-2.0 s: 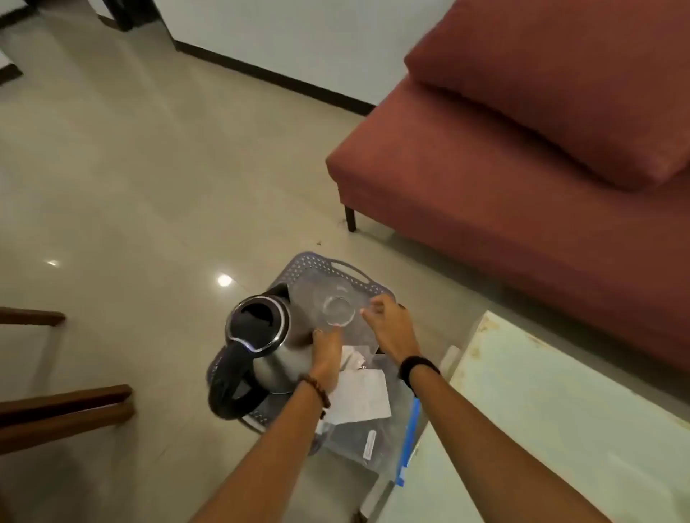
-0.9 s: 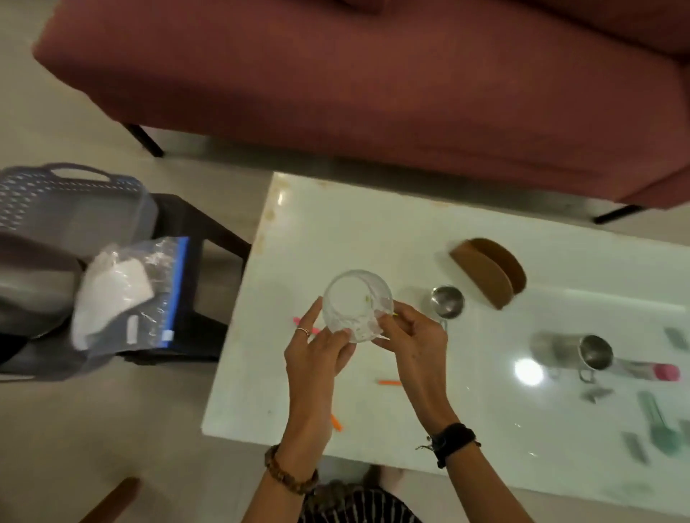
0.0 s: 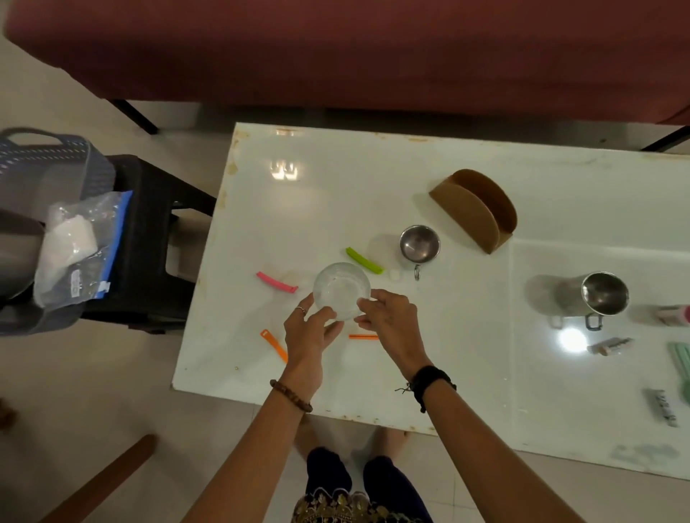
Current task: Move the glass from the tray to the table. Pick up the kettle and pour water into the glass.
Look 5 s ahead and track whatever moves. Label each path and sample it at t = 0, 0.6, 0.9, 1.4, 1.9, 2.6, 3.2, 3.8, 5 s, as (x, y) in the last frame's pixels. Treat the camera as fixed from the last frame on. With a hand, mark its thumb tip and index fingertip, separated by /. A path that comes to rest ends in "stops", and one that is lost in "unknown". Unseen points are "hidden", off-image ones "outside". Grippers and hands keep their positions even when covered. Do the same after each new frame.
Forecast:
clear drinking glass: (342, 291) (356, 287) (356, 287) (356, 287) (356, 287) (349, 284) (344, 282) stops
steel electric kettle: (16, 257) (16, 257) (16, 257) (14, 238) outside (253, 242) (413, 361) (410, 356) (439, 355)
left hand: (335, 311)/(321, 294) (272, 318)/(272, 307) (9, 369)/(5, 358) outside outside (180, 325)/(151, 295) (349, 309)/(318, 258) (334, 305)/(317, 259) (344, 314)/(317, 266)
right hand: (361, 301)/(362, 296) (311, 295)/(311, 292) outside outside outside (35, 325)/(75, 365) (398, 368)/(406, 411) (352, 338)/(366, 356) (370, 348)/(383, 370)

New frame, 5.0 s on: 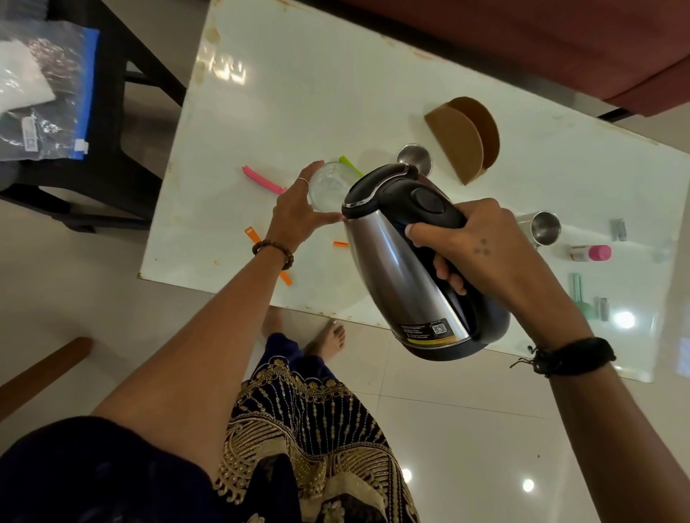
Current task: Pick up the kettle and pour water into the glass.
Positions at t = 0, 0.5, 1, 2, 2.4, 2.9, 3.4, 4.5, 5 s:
steel electric kettle: (420, 262) (417, 263) (420, 263) (421, 258) (421, 256) (422, 255) (420, 258) (414, 251) (356, 229)
left hand: (344, 216)/(319, 166) (342, 215)/(319, 165) (342, 216)/(319, 165) (343, 214)/(318, 165) (343, 215)/(318, 166) (343, 215)/(318, 165) (342, 215)/(318, 165) (343, 212)/(319, 163) (234, 172)/(242, 167)
right hand: (409, 228)/(423, 244) (405, 230)/(418, 247) (405, 228)/(422, 242) (403, 224)/(424, 236) (398, 212)/(422, 247) (399, 218)/(417, 236) (397, 223)/(415, 236) (399, 222)/(417, 239) (357, 237)/(381, 287)

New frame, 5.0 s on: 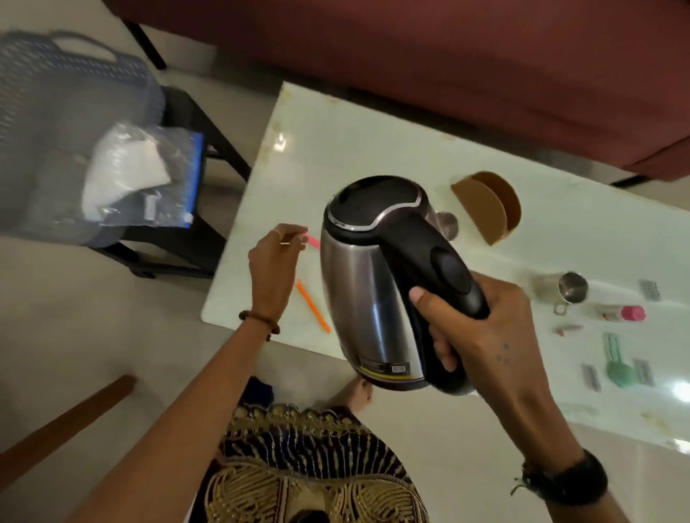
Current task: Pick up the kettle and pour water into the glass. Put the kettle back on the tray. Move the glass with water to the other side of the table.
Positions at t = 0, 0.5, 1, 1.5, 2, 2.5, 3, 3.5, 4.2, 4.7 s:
clear drinking glass: (372, 250) (378, 255) (378, 255) (378, 255) (378, 255) (378, 255) (371, 254) (426, 252) (593, 220) (578, 215)
steel electric kettle: (394, 284) (24, 110) outside outside outside stops
left hand: (298, 235)/(304, 231) outside outside outside (47, 271)/(53, 266) (321, 290)/(319, 275) (372, 279)/(363, 226) (423, 282)/(431, 225) (590, 248)/(581, 202) (574, 239)/(562, 199)
right hand: (413, 294)/(434, 332) outside outside outside (67, 210)/(49, 200) (387, 292)/(391, 275) (361, 277)/(383, 230) (419, 271)/(447, 220) (588, 243)/(611, 200) (570, 235)/(586, 199)

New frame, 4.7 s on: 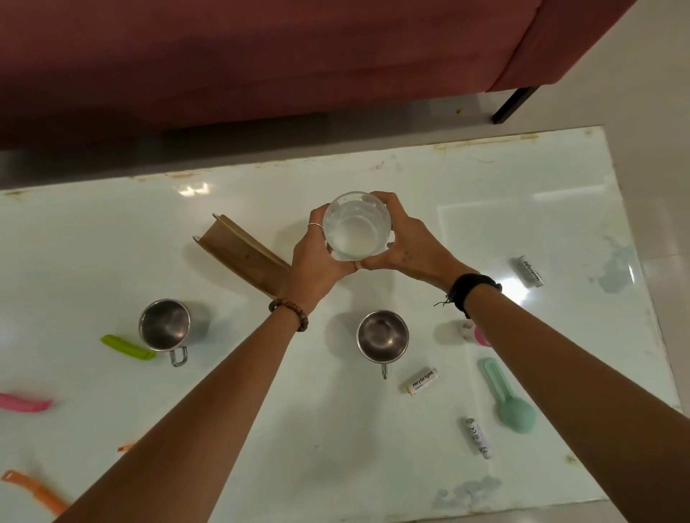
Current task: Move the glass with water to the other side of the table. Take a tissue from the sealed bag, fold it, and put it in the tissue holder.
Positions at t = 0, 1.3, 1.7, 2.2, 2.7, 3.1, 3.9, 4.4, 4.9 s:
clear drinking glass: (357, 225) hidden hidden hidden (325, 246) stops
white paper tissue: outside outside outside outside outside outside outside (28, 456) (61, 441)
left hand: (371, 260)/(337, 207) outside outside outside outside outside outside outside outside
right hand: (351, 262)/(363, 197) outside outside outside outside outside outside outside (30, 449)/(25, 432)

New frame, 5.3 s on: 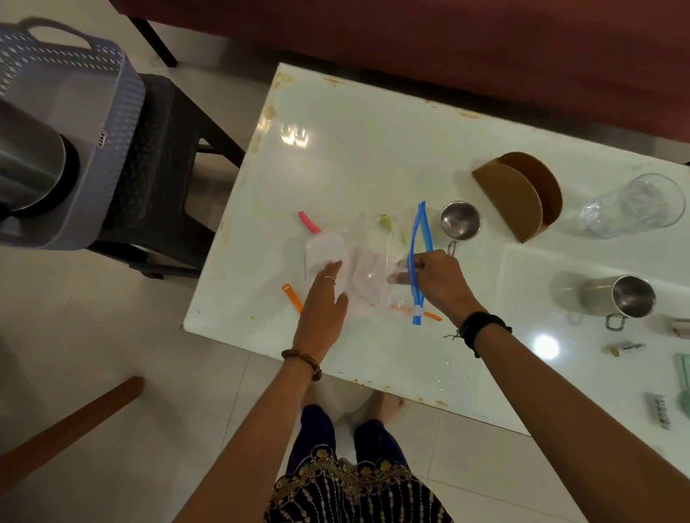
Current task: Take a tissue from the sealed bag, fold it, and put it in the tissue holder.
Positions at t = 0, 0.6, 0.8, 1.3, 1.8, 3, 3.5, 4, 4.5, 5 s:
white paper tissue: (370, 275) (403, 276) (457, 270) (460, 242) (414, 251) (427, 274) (426, 269) (438, 266) (405, 251) (428, 261)
left hand: (342, 290)/(339, 258) (347, 306)/(341, 262) (347, 303)/(339, 261) (380, 231)/(428, 239) (398, 232)/(415, 223) (390, 275)/(417, 239) (358, 228)/(387, 225) (349, 244)/(407, 242) (365, 223)/(408, 216) (403, 222)/(439, 229)
right hand: (392, 274)/(400, 277) (434, 267)/(433, 267) (480, 261)/(478, 271) (493, 258)/(493, 244) (465, 265)/(480, 250) (465, 239)/(439, 237) (464, 249)/(451, 240) (471, 249)/(458, 236) (428, 285)/(410, 244) (439, 315)/(438, 254)

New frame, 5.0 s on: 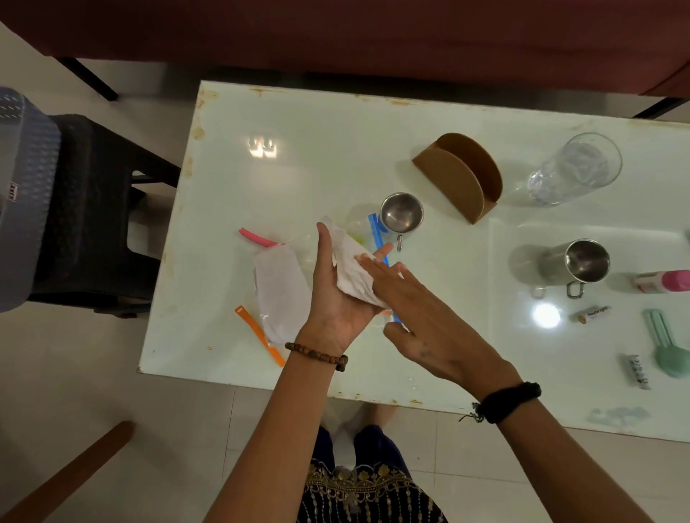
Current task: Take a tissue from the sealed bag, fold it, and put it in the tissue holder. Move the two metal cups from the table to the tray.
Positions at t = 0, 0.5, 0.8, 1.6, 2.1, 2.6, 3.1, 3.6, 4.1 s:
white paper tissue: (356, 264) (455, 235) (482, 181) (461, 158) (468, 168) (484, 180) stops
brown wooden tissue holder: (459, 176) (459, 176) (459, 176) (456, 181) (456, 180) (470, 189) stops
left hand: (327, 228)/(373, 227) (403, 192)/(423, 192) (444, 173)/(446, 155) (427, 126)/(431, 107) (460, 161)/(456, 161) (479, 165)/(483, 160) (479, 155)/(500, 153) (443, 212)/(459, 205) (406, 231)/(407, 241)
right hand: (378, 318)/(361, 257) (478, 265)/(464, 239) (530, 209)/(518, 220) (498, 181)/(506, 166) (515, 173)/(489, 163) (521, 189)/(495, 181) (516, 187)/(492, 171) (533, 238)/(530, 226) (588, 288)/(589, 298)

